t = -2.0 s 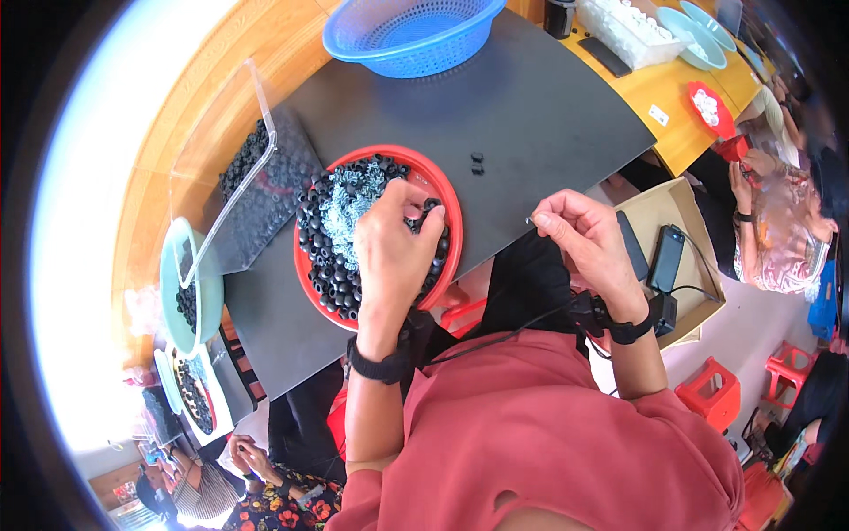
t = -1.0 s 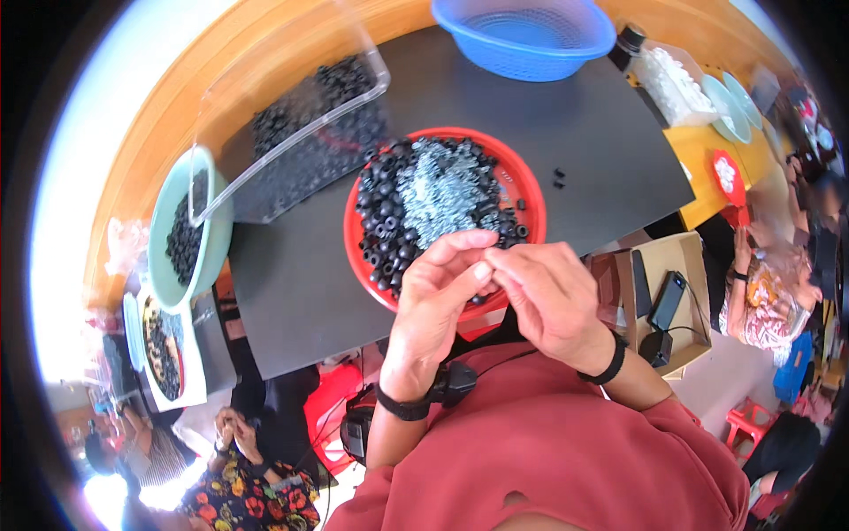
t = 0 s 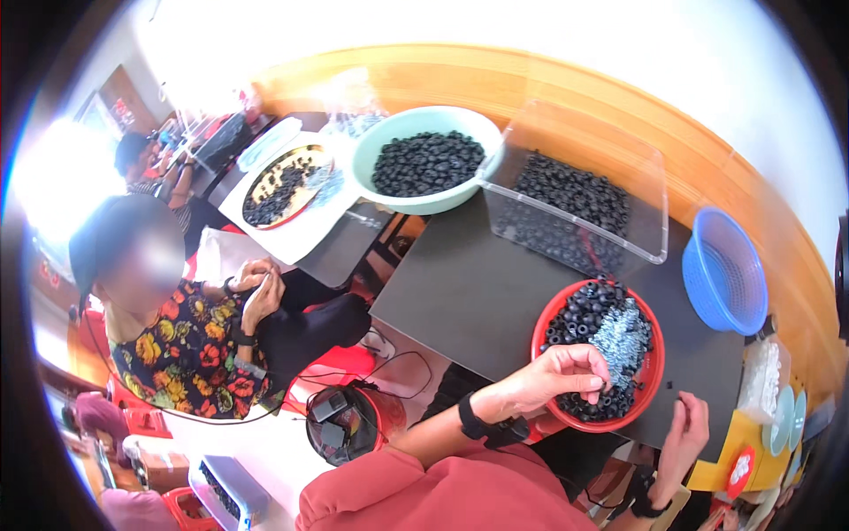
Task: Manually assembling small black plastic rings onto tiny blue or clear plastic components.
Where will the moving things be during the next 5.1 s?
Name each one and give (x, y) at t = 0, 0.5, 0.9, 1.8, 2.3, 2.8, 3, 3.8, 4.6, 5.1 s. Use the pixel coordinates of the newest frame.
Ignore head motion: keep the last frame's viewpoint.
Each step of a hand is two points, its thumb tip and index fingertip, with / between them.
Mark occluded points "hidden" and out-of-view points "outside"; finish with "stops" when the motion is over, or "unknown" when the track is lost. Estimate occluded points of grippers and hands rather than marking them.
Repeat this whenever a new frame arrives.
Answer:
black round plastic shell: (608, 393) (617, 399) (625, 403) (626, 395) (623, 399) (623, 397) stops
left hand: (598, 381)/(604, 380) (611, 398)/(622, 395) (620, 394)/(631, 393) (615, 385)/(626, 387) (616, 394)/(625, 390) (614, 394)/(623, 386) (616, 393)/(625, 389) (615, 400)/(627, 363) (618, 396)/(625, 367) (609, 391)/(619, 389)
right hand: (682, 404)/(683, 397) (623, 411)/(627, 399) (629, 415)/(642, 395) (628, 406)/(639, 389) (629, 408)/(637, 395) (621, 407)/(629, 384) (630, 407)/(636, 389) (637, 408)/(640, 396) (613, 409)/(640, 387) (613, 410)/(641, 387)

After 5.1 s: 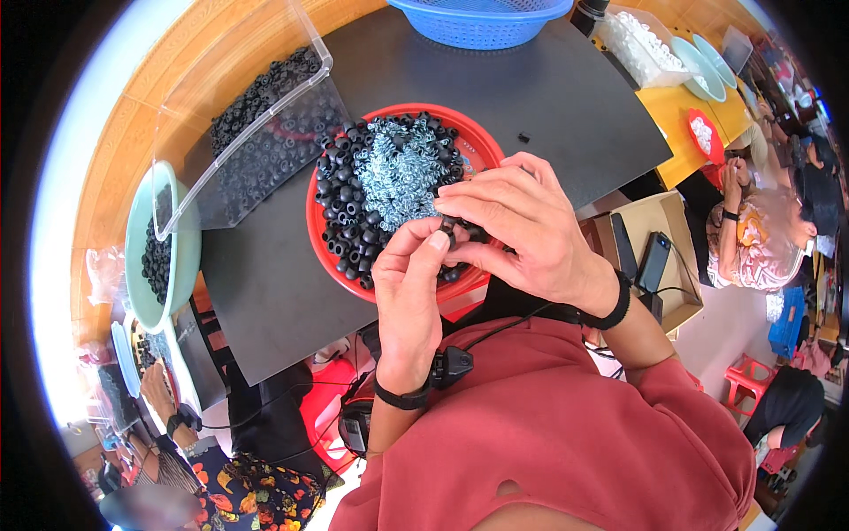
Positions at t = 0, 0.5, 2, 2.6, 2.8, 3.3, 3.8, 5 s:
black round plastic shell: (447, 232) (446, 232) hidden (454, 220) (453, 226) (460, 245) (465, 237) hidden
left hand: (438, 235)/(449, 219) (438, 238)/(443, 221) (446, 235)/(460, 213) (458, 231)/(441, 212) (452, 236)/(444, 214) (450, 238)/(460, 224) (456, 243)/(472, 227) (424, 246)/(424, 224)
right hand: (461, 252)/(453, 204) (470, 240)/(449, 213) (467, 245)/(449, 211) (469, 224)/(455, 190) (477, 223)/(459, 186) (463, 252)/(449, 207) (474, 250)/(454, 209) (519, 119)/(503, 101)

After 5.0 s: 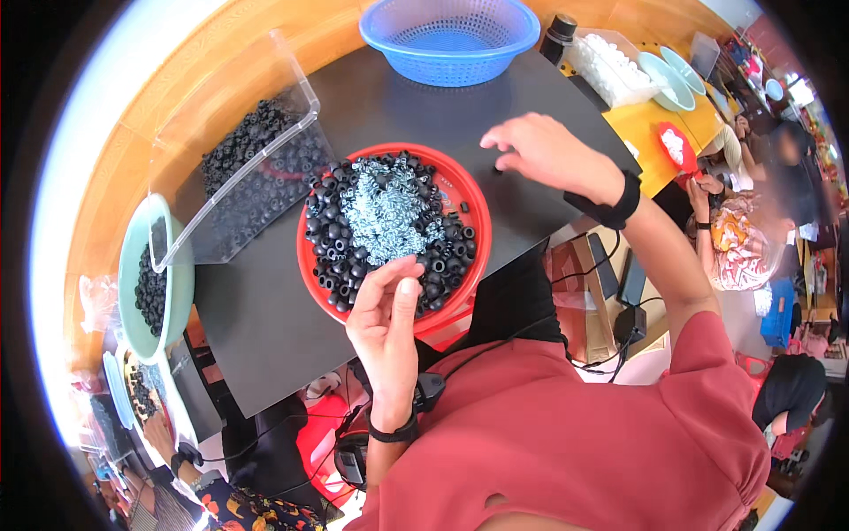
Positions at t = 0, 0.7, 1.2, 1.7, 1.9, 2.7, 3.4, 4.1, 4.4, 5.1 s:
small black plastic plunger: (499, 170) (499, 170) (499, 170) (499, 170) (499, 170) (499, 170) (499, 170) (499, 170) (488, 185) (458, 231)
black round plastic shell: hidden hidden hidden (427, 197) (428, 279) (419, 277) (412, 266) (443, 305) (439, 286) (439, 283)
left hand: (406, 282)/(405, 261) (445, 280)/(440, 266) (439, 284)/(431, 269) (430, 284)/(418, 259) (438, 284)/(423, 255) (412, 285)/(414, 259) (405, 274)/(404, 251) (435, 307)/(434, 288) (430, 291)/(432, 271) (428, 269)/(433, 256)
right hand: (488, 155)/(473, 139) (478, 180)/(475, 173) (422, 198)/(420, 188) (434, 205)/(429, 192) (446, 267)/(430, 260) (442, 196)/(441, 193) (440, 258)/(443, 246) (451, 300)/(455, 299) (487, 182)/(483, 171) (458, 273)/(409, 250)

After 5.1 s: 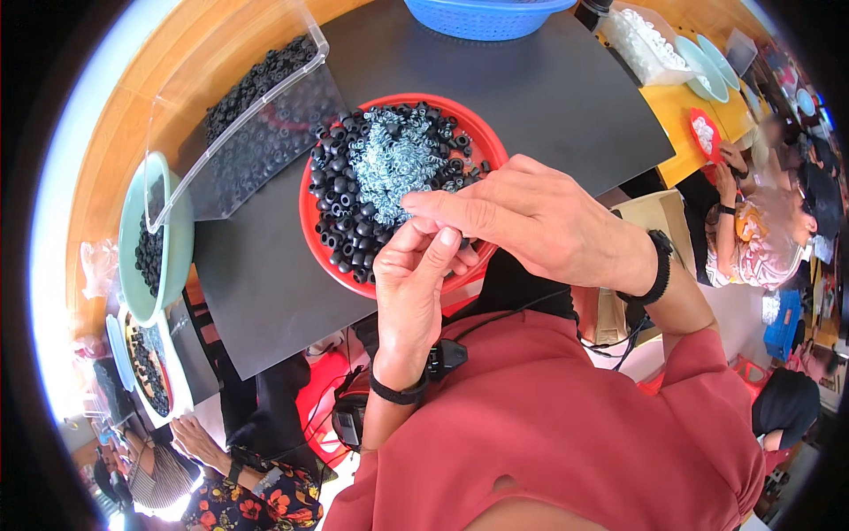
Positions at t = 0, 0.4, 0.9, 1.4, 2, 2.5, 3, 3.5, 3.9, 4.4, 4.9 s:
small black plastic plunger: (478, 192) (459, 221) (467, 213) (472, 227) hidden hidden hidden hidden hidden hidden hidden
black round plastic shell: (459, 243) (459, 242) (457, 229) (456, 226) (450, 218) (448, 217) (446, 216) (444, 215) (439, 212) (454, 236) (459, 224)
left hand: (448, 227)/(454, 213) (438, 235)/(450, 220) (447, 232)/(447, 199) (446, 226)/(433, 188) (436, 221)/(450, 203) (437, 212)/(450, 195) (437, 211)/(456, 202) (424, 208)/(447, 196) (449, 219)/(433, 200) (441, 227)/(463, 218) (448, 230)/(466, 213)
right hand: (482, 234)/(430, 203) (473, 225)/(456, 214) (485, 216)/(473, 201) (468, 242)/(460, 205) (453, 236)/(451, 192) (453, 229)/(453, 184) (453, 236)/(450, 192) (440, 229)/(443, 194) (459, 210)/(440, 171) (453, 240)/(437, 198) (459, 235)/(456, 198)

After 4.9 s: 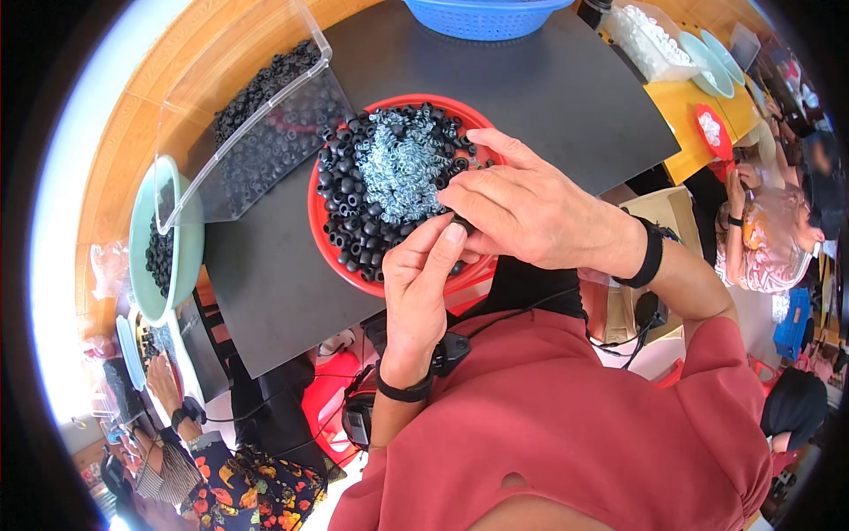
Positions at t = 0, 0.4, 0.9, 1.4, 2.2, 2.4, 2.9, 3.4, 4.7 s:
black round plastic shell: (462, 224) (477, 225) (475, 230) (475, 220) (273, 73) (234, 52) hidden hidden hidden
left hand: (451, 231)/(470, 214) (463, 232)/(481, 212) (451, 226)/(475, 202) (465, 219)/(478, 203) (433, 229)/(438, 206) (418, 236)/(422, 214) (436, 228)/(436, 208) unknown
right hand: (462, 235)/(458, 199) (474, 236)/(475, 209) (476, 243)/(458, 210) (475, 234)/(462, 202) (358, 108)/(370, 59) (402, 85)/(407, 69) (469, 142)/(478, 132) (481, 142)/(490, 136) (436, 124)/(437, 122)

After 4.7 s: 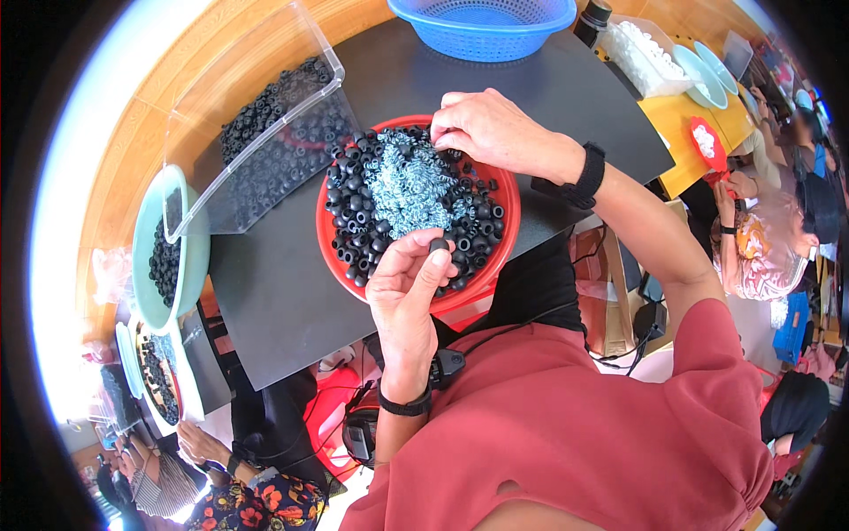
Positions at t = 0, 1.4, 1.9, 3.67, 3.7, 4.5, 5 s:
black round plastic shell: (439, 247) (430, 242) (442, 239) (469, 254) (469, 252) (457, 244) (456, 249)
small metal spring: hidden (425, 167) (425, 203) hidden hidden hidden hidden
small black plastic plunger: hidden hidden hidden hidden hidden (457, 198) (450, 232)
left hand: (440, 254)/(433, 233) (426, 245)/(428, 223) (436, 242)/(424, 213) (462, 260)/(465, 241) (460, 259)/(464, 241) (448, 241)/(446, 216) (440, 245)/(444, 224)
right hand: (441, 144)/(442, 142) (438, 163)/(429, 154) (442, 197)/(428, 187) (475, 162)/(481, 159) (473, 162)/(480, 160) (477, 196)/(480, 190) (468, 233)/(456, 222)

